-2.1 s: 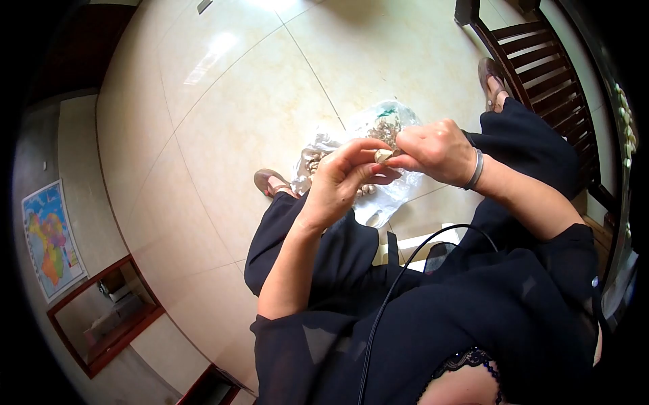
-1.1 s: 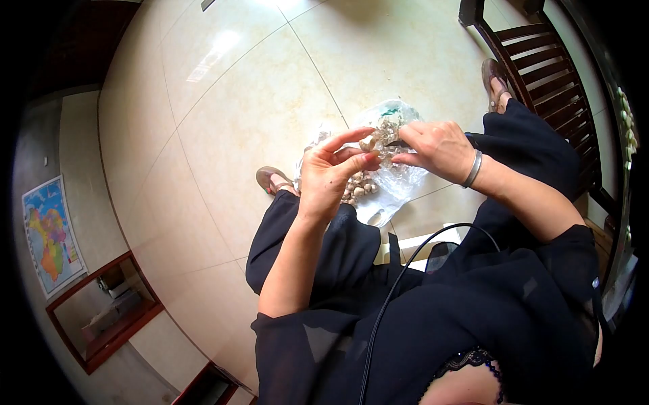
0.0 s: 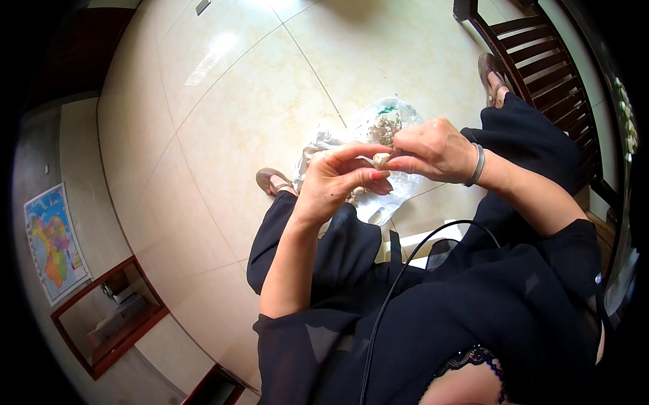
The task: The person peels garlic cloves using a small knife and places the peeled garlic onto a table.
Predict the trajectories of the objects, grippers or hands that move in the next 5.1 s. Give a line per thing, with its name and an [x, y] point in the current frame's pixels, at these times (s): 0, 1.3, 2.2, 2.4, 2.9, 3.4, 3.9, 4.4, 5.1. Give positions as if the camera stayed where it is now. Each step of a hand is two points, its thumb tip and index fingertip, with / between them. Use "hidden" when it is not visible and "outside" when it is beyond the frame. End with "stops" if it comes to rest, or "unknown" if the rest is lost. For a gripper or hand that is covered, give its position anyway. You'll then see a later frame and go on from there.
garlic clove: [381, 160] [383, 165] [375, 156] [380, 160] [380, 159] [381, 156] [370, 151] [383, 163] [383, 167]
left hand: [379, 173]/[387, 151] [382, 176]/[388, 151] [377, 169]/[373, 143] [380, 173]/[380, 147] [384, 169]/[382, 147] [386, 172]/[385, 137] [373, 162]/[371, 140] [382, 171]/[384, 149] [382, 173]/[385, 155]

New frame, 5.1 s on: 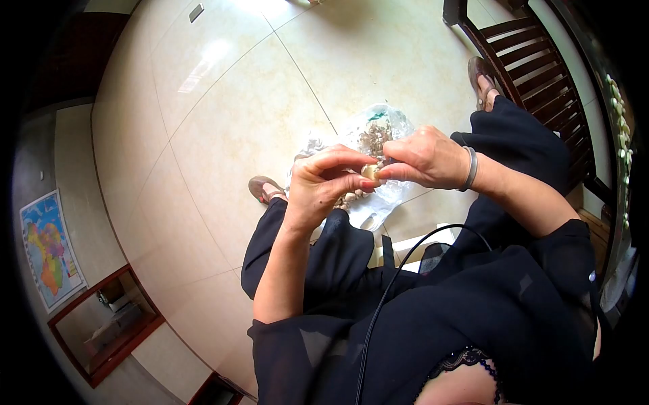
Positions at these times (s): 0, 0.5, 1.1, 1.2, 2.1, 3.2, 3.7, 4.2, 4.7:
garlic clove: [371, 173] [372, 164] [362, 151] [360, 150] [371, 160] hidden hidden [370, 163] [372, 162]
small black-handled knife: [389, 161] hidden hidden hidden [395, 150] [396, 149] [395, 153] stops
left hand: [370, 180]/[373, 162] [363, 171]/[371, 156] [349, 153]/[359, 134] [347, 154]/[359, 134] [362, 167]/[373, 144] unknown
right hand: [383, 178]/[402, 163] [385, 166]/[404, 159] [380, 178]/[401, 158] [381, 180]/[402, 159] [383, 169]/[401, 150] [384, 170]/[401, 149] [383, 173]/[402, 152] stops

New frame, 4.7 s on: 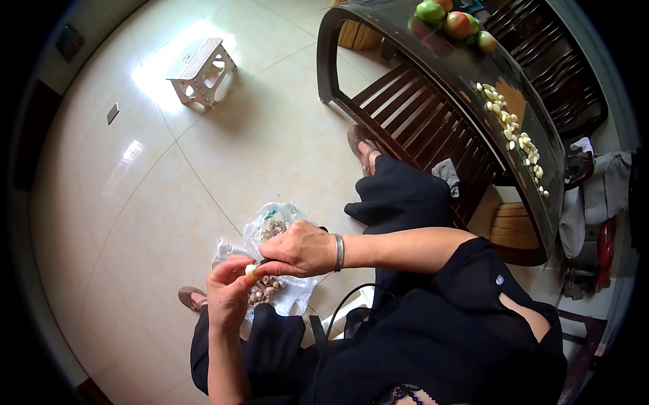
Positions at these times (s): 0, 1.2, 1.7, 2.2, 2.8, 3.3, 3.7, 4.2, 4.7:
garlic clove: [251, 271] [250, 266] [254, 264] [253, 262] [257, 263] [247, 259] [254, 260] stops
small black-handled knife: [266, 261] [267, 249] [275, 243] [272, 242] [271, 246] [271, 238] stops
left hand: [251, 279]/[249, 262] [251, 274]/[246, 258] [255, 270]/[250, 257] [256, 269]/[249, 257] [260, 270]/[253, 258] [251, 267]/[242, 254] [260, 268]/[251, 252] [254, 266]/[244, 253] [259, 268]/[249, 247]
right hand: [263, 275]/[279, 257] [262, 269]/[268, 252] [266, 259]/[264, 249] [264, 258]/[259, 248] [268, 260]/[267, 250] [265, 256]/[261, 241] [262, 255]/[261, 243] [264, 245]/[265, 236] [259, 257]/[263, 243]

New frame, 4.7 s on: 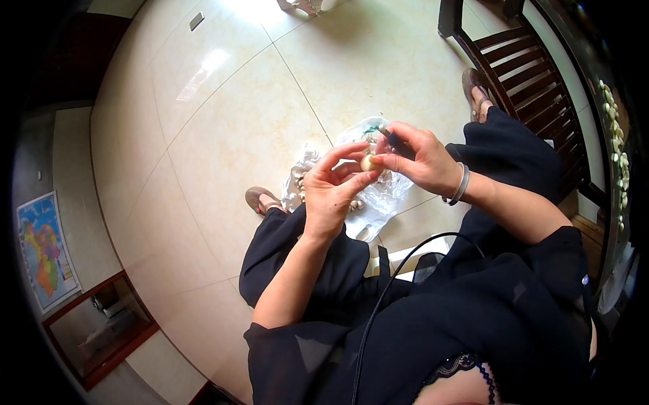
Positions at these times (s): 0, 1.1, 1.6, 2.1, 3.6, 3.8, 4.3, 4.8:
small black-handled knife: [392, 140] [394, 148] [390, 161] [394, 140] [380, 158] [379, 159] stops
left hand: [373, 174]/[366, 149] [356, 160]/[361, 152] [362, 165]/[363, 157] [349, 156]/[364, 145] [347, 161]/[358, 151] [349, 162]/[359, 153] [348, 162]/[357, 154] [345, 158]/[361, 155]
right hand: [378, 162]/[383, 148] [379, 163]/[382, 151] [385, 167]/[383, 157] [388, 153]/[390, 143] [371, 170]/[385, 157] [371, 171]/[386, 157] [369, 171]/[388, 159] [370, 171]/[384, 164]

